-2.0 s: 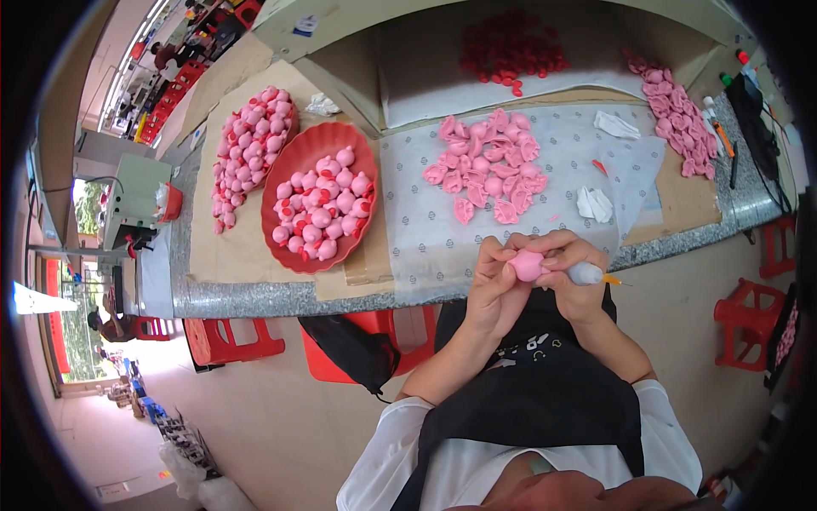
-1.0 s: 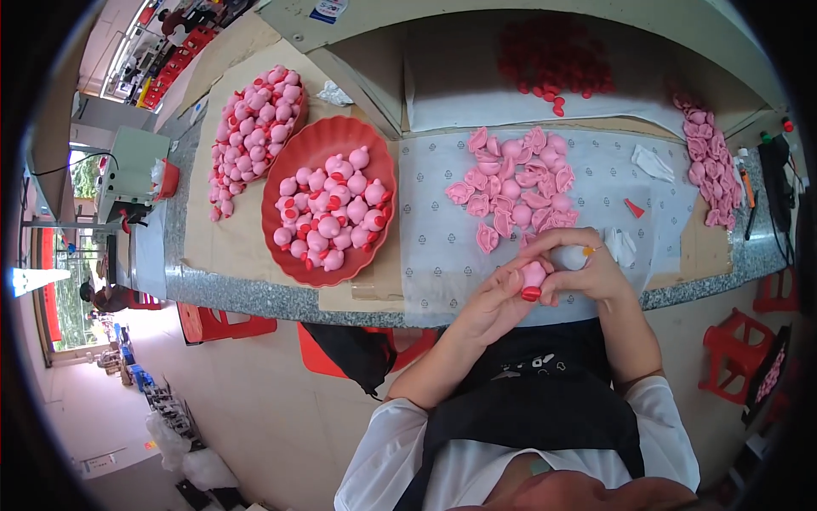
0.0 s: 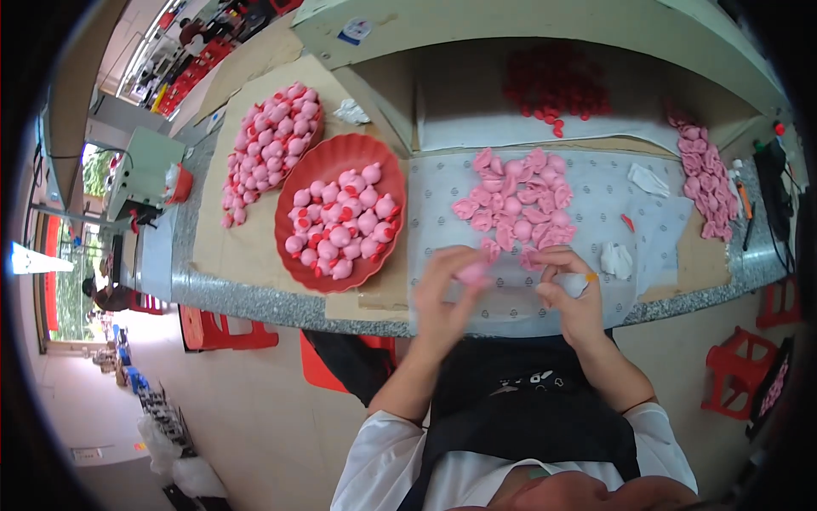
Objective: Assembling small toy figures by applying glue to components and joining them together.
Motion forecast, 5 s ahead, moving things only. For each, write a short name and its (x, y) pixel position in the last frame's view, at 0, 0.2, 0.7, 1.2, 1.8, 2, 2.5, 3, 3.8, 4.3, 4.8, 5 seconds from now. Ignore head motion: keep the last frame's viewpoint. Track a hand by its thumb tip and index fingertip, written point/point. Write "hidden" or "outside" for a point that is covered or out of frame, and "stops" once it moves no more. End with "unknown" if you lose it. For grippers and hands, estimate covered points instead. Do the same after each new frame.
glue bottle with orange nozzle: (573, 284) (636, 213) (584, 129) (627, 266) (608, 297) (603, 310) (611, 300) (609, 313) (606, 309) (616, 306) (613, 299) (630, 300)
pink toy half-shell: hidden hidden hidden (531, 212) (569, 288) (566, 291) (576, 288) (576, 303) (575, 290) (585, 295) (583, 296) (563, 275)
red toy feet piece: (558, 129) (558, 129) (579, 185) (598, 253) (583, 287) (579, 295) (589, 292) (588, 304) (586, 296) (595, 301) (593, 305) (571, 292)
left hand: (477, 272)/(466, 249) (382, 224)/(359, 197) (477, 156)/(468, 147) (537, 215)/(537, 204) (563, 294)/(565, 277) (559, 298)/(561, 284) (569, 291)/(568, 287) (576, 292)/(564, 303) (574, 292)/(558, 289) (583, 302)/(567, 303) (576, 318)/(583, 281) (550, 295)/(560, 253)
right hand: (547, 285)/(550, 265) (605, 215)/(605, 199) (578, 138)/(578, 123) (596, 261)/(594, 241) (575, 298)/(581, 275) (572, 304)/(582, 281) (581, 302)/(580, 281) (577, 313)/(581, 295) (574, 307)/(581, 289) (585, 307)/(592, 296) (596, 301)/(594, 292) (624, 313)/(628, 280)

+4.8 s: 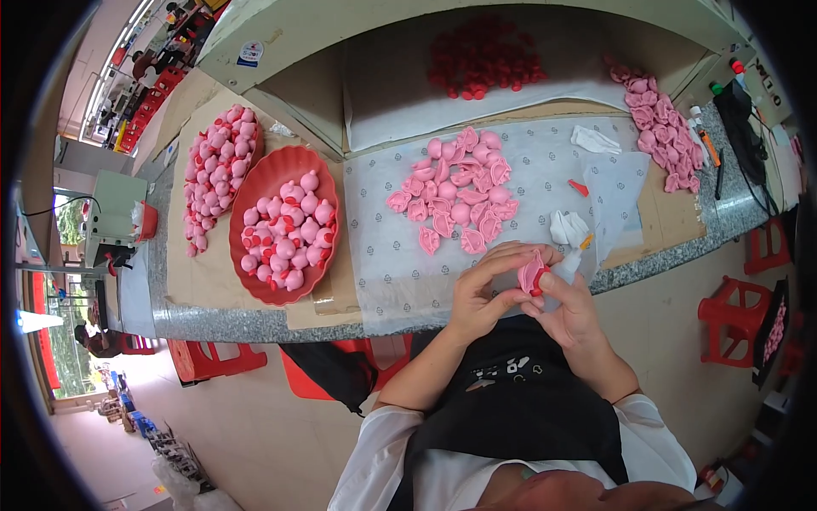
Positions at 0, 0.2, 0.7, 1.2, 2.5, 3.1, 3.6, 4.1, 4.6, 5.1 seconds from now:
glue bottle with orange nozzle: (564, 272) (582, 270) (633, 287) (573, 334) (570, 337) (563, 343) (579, 324) (580, 323) (580, 302) (626, 268)
pink toy half-shell: (530, 273) (503, 254) (514, 271) (519, 277) hidden (523, 282) (517, 281) (521, 285) (510, 274) (496, 249)
red toy feet piece: (540, 281) (513, 272) (511, 289) (514, 294) hidden (518, 299) (515, 296) (519, 301) (512, 290) (503, 265)
left hand: (527, 297)/(528, 257) (490, 278)/(498, 233) (488, 279)/(519, 247) (495, 285)/(525, 254) unknown
right hand: (544, 276)/(541, 268) (577, 286)/(577, 249) (631, 299)/(645, 268) (538, 360)/(584, 326) (534, 361)/(581, 331) (533, 359)/(570, 332) (542, 339)/(584, 316) (543, 340)/(585, 315) (569, 319)/(599, 291) (611, 273)/(640, 252)

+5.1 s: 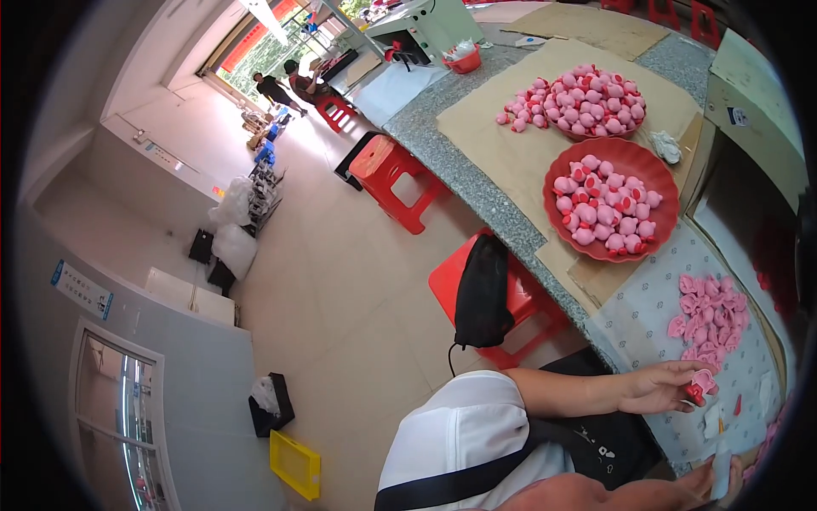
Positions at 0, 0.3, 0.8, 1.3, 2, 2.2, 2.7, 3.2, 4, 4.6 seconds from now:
glue bottle with orange nozzle: (721, 470) (708, 475) (694, 471) (691, 466) (685, 466) (684, 466) (682, 469) (684, 472) (680, 477) (678, 475)
pink toy half-shell: (703, 381) (697, 386) (690, 400) stops
red toy feet piece: (694, 393) (688, 398) (682, 412) stops
left hand: (693, 374)/(716, 367) (685, 378)/(708, 372) (678, 397)/(700, 388) (676, 400)/(697, 390) (675, 401)/(697, 387) (675, 400)/(697, 386) (676, 396)/(697, 384) stops
right hand: (720, 462)/(730, 472) (696, 483)/(718, 476) (674, 459)/(705, 473) (670, 454)/(702, 467) (666, 454)/(699, 464) (665, 453)/(696, 466) (662, 457)/(692, 468) (662, 461)/(695, 472) (661, 470)/(691, 481) (657, 467)/(688, 475)

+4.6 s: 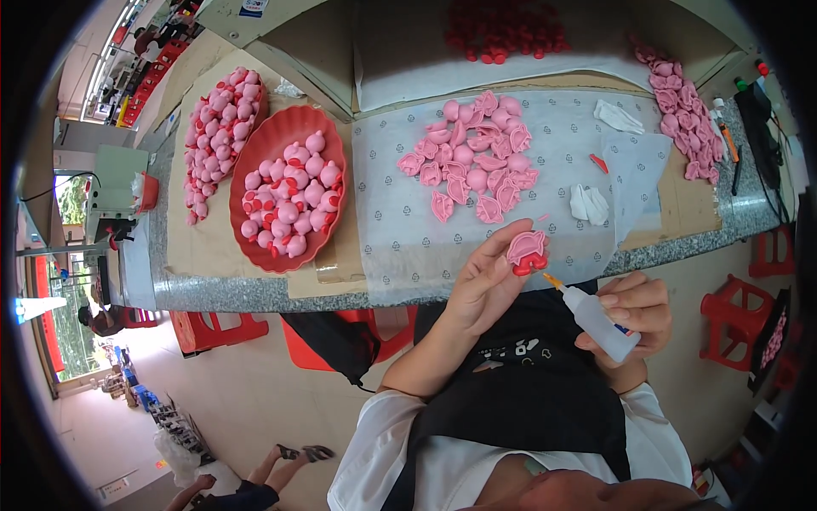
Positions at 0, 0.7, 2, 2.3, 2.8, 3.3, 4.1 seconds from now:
glue bottle with orange nozzle: (600, 324) (592, 326) (697, 188) (698, 206) (621, 274) (609, 266) (602, 261)
pink toy half-shell: (526, 247) (532, 250) (526, 238) (531, 238) (559, 250) (556, 256) (563, 268)
red toy feet piece: (530, 264) (533, 268) (532, 257) (536, 257) (551, 272) (553, 278) (567, 289)
rounded pink toy half-shell: hidden hidden hidden (683, 193) (574, 263) (566, 259) (574, 269)
left hand: (503, 260)/(522, 218) (510, 264)/(528, 223) (502, 254)/(518, 211) (507, 251)/(528, 214) (544, 255)/(566, 228) (552, 272)/(568, 232) (559, 293)/(582, 250)
right hand: (564, 343)/(612, 314) (555, 346)/(604, 316) (691, 183)/(702, 178) (685, 200)/(690, 187) (581, 286)/(586, 248) (569, 285)/(573, 244) (583, 276)/(559, 257)

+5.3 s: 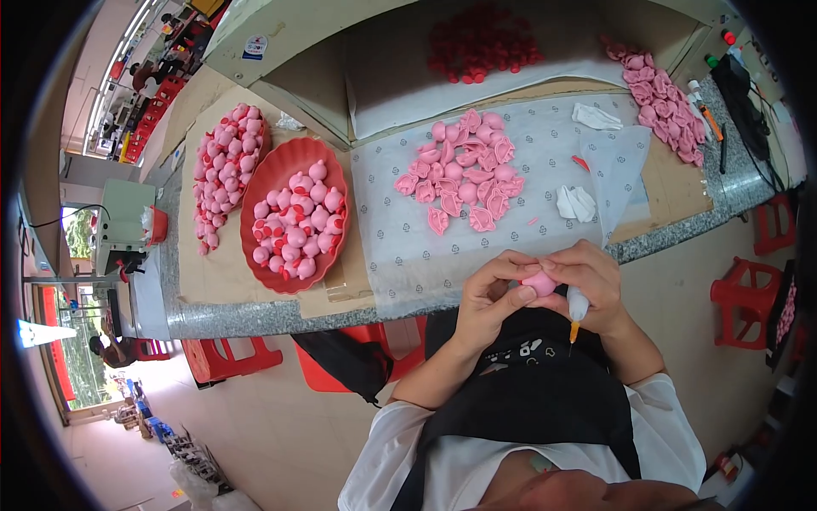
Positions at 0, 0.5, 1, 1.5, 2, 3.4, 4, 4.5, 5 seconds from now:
glue bottle with orange nozzle: (577, 304) (579, 289) (578, 283) (596, 234) (603, 226) (627, 233) (558, 280) (596, 235) (575, 280)
pink toy half-shell: (536, 280) (522, 276) (519, 271) (498, 252) (495, 248) (510, 252) (504, 249) (499, 247) (514, 267)
red toy feet piece: hidden hidden hidden (515, 261) (507, 264) (528, 261) (507, 260) (491, 260) hidden
rounded pink toy half-shell: (543, 285) (525, 285) (522, 278) (498, 259) (503, 247) (512, 259) (509, 253) (507, 248) (517, 274)
crumpled white tissue: (576, 203) (576, 203) (576, 203) (576, 203) (566, 211) (588, 225) (519, 260) (569, 210) (569, 207)
left hand: (528, 293)/(529, 273) (501, 287)/(505, 271) (501, 283)/(504, 270) (510, 271)/(507, 239) (481, 251)/(513, 239) (525, 272)/(515, 239) (526, 266)/(515, 237) (517, 255)/(503, 226) (523, 294)/(505, 256)
right hand: (534, 303)/(548, 268) (530, 300)/(539, 275) (528, 290)/(539, 278) (558, 238)/(564, 219) (573, 222)/(579, 216) (593, 229)/(594, 229) (524, 275)/(532, 253) (576, 228)/(584, 207) (528, 288)/(534, 273)

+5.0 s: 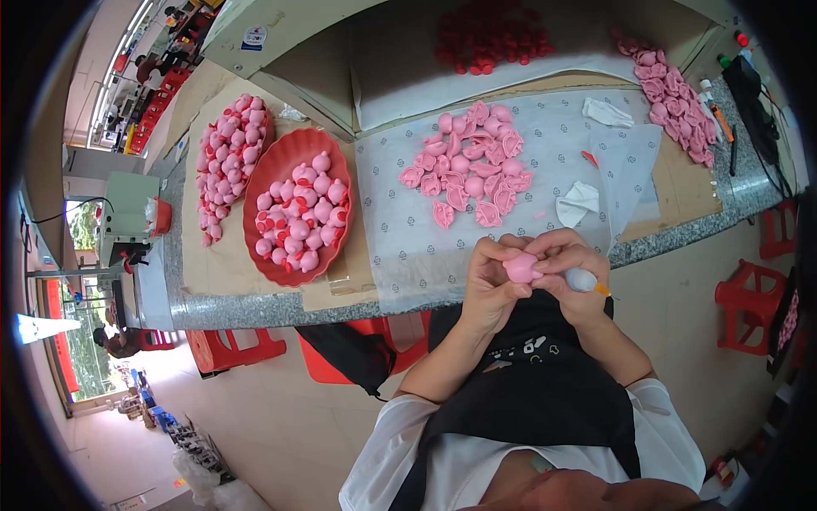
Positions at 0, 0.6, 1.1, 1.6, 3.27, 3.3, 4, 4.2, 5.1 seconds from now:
glue bottle with orange nozzle: (581, 278) (574, 275) (587, 219) (564, 250) (591, 189) (588, 193) (586, 235) (583, 252) (577, 266)
pink toy half-shell: (520, 263) (516, 257) (490, 237) hidden hidden hidden hidden hidden hidden
red toy feet piece: hidden hidden (499, 251) (525, 272) hidden hidden hidden hidden hidden
rounded pink toy half-shell: (522, 271) (521, 262) (497, 237) hidden hidden hidden hidden hidden hidden
crumpled white tissue: (577, 204) (577, 204) (571, 206) (509, 253) (584, 224) stops
pink toy half-shell: hidden hidden hidden hidden (507, 156) (510, 162) (541, 228) (537, 229) (533, 259)
red toy feet piece: hidden hidden hidden hidden (554, 182) (552, 184) (550, 222) (549, 231) (544, 257)
left hand: (527, 291)/(511, 252) (494, 260)/(505, 246) (469, 234)/(502, 222) (500, 252)/(521, 237) (522, 157)/(514, 143) (521, 163)/(513, 148) (533, 239)/(533, 223) (532, 249)/(529, 229) (540, 260)/(517, 261)
right hand: (533, 285)/(540, 270) (524, 275)/(534, 258) (579, 218)/(583, 197) (525, 261)/(530, 243) (562, 181)/(562, 168) (556, 191)/(557, 176) (546, 235)/(545, 209) (541, 245)/(547, 219) (534, 273)/(540, 256)

